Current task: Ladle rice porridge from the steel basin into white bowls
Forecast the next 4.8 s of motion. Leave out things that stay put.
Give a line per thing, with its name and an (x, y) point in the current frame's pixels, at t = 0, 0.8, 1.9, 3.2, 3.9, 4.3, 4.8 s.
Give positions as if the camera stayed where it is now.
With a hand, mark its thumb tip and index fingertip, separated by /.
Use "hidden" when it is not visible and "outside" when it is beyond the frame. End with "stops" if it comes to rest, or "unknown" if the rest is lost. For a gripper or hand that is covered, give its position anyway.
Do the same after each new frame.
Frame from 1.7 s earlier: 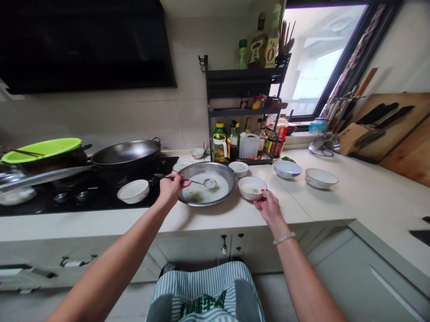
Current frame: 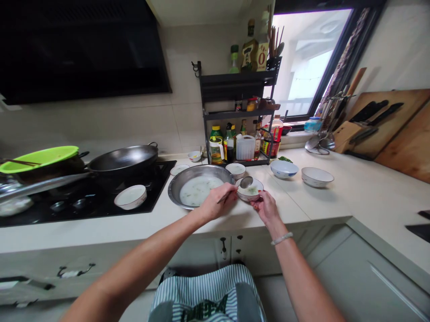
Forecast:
steel ladle: (236, 190) (180, 186) (187, 184) (224, 178) (205, 176) (184, 186) (183, 189)
left hand: (236, 194)/(237, 194) (179, 183)/(179, 184) (177, 178)/(176, 178) (218, 170)/(217, 172) (197, 172)/(197, 173) (182, 182)/(180, 183) (182, 183)/(180, 185)

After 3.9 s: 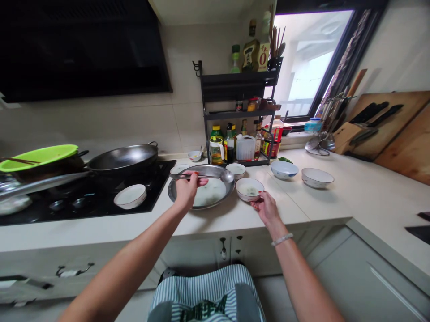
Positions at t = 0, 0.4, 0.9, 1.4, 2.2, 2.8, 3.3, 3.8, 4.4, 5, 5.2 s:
steel ladle: (205, 176) (184, 186) (183, 189) (180, 187) (186, 185) (206, 174) (234, 187) (227, 183) (186, 188) (179, 188) (179, 187)
left hand: (197, 172)/(197, 173) (182, 182)/(180, 182) (182, 183)/(180, 185) (172, 183)/(175, 182) (176, 180)/(179, 180) (197, 170)/(200, 169) (233, 188)/(238, 188) (223, 181)/(227, 181) (183, 183)/(185, 184) (171, 184)/(174, 184) (171, 183)/(172, 183)

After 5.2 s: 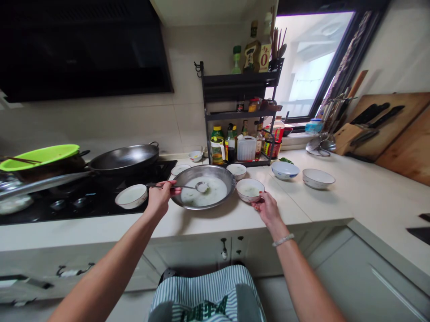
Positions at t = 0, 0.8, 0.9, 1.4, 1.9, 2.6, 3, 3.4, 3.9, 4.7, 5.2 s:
steel ladle: (180, 187) (191, 179) (193, 178) (219, 173) (234, 188) (185, 185) (184, 185) (183, 185) (186, 184) (210, 174) (235, 186)
left hand: (172, 183)/(174, 183) (182, 176)/(183, 175) (184, 174)/(186, 173) (209, 167)/(212, 167) (234, 193)/(238, 192) (181, 182)/(183, 183) (177, 182)/(180, 182) (174, 183)/(175, 181) (176, 182)/(178, 180) (199, 170)/(202, 168) (232, 188)/(236, 189)

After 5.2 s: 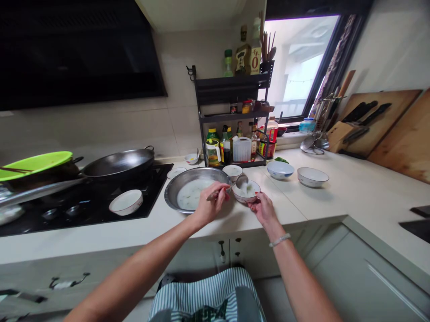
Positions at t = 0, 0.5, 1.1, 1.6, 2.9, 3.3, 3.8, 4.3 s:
steel ladle: (229, 188) (199, 182) (181, 192) (178, 190) (195, 178) (220, 179) (218, 182) (181, 190)
left hand: (227, 190)/(231, 190) (189, 178)/(191, 179) (176, 188)/(179, 189) (169, 186)/(171, 186) (184, 176)/(187, 173) (210, 173)/(214, 174) (209, 178)/(213, 178) (176, 185)/(178, 186)

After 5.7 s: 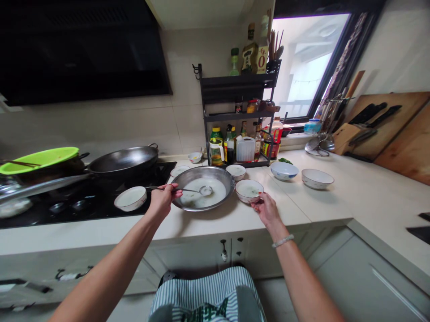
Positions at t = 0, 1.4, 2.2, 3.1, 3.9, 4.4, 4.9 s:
steel ladle: (183, 190) (233, 186) (186, 191) (183, 188) (187, 188) (188, 186) (210, 177)
left hand: (175, 187)/(177, 185) (231, 188)/(234, 189) (183, 186)/(185, 188) (174, 185)/(176, 185) (178, 184)/(179, 183) (179, 182)/(180, 181) (199, 174)/(202, 172)

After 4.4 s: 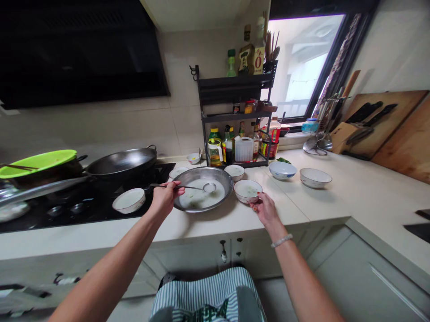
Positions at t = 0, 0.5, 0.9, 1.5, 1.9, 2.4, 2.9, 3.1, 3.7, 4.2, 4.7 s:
steel ladle: (186, 187) (208, 178) (226, 184) (221, 186) (191, 183) (185, 192) (182, 189) stops
left hand: (177, 184)/(179, 182) (198, 175)/(200, 173) (219, 178)/(224, 180) (209, 182)/(212, 181) (182, 178)/(185, 179) (179, 188)/(183, 189) (173, 186)/(176, 185) stops

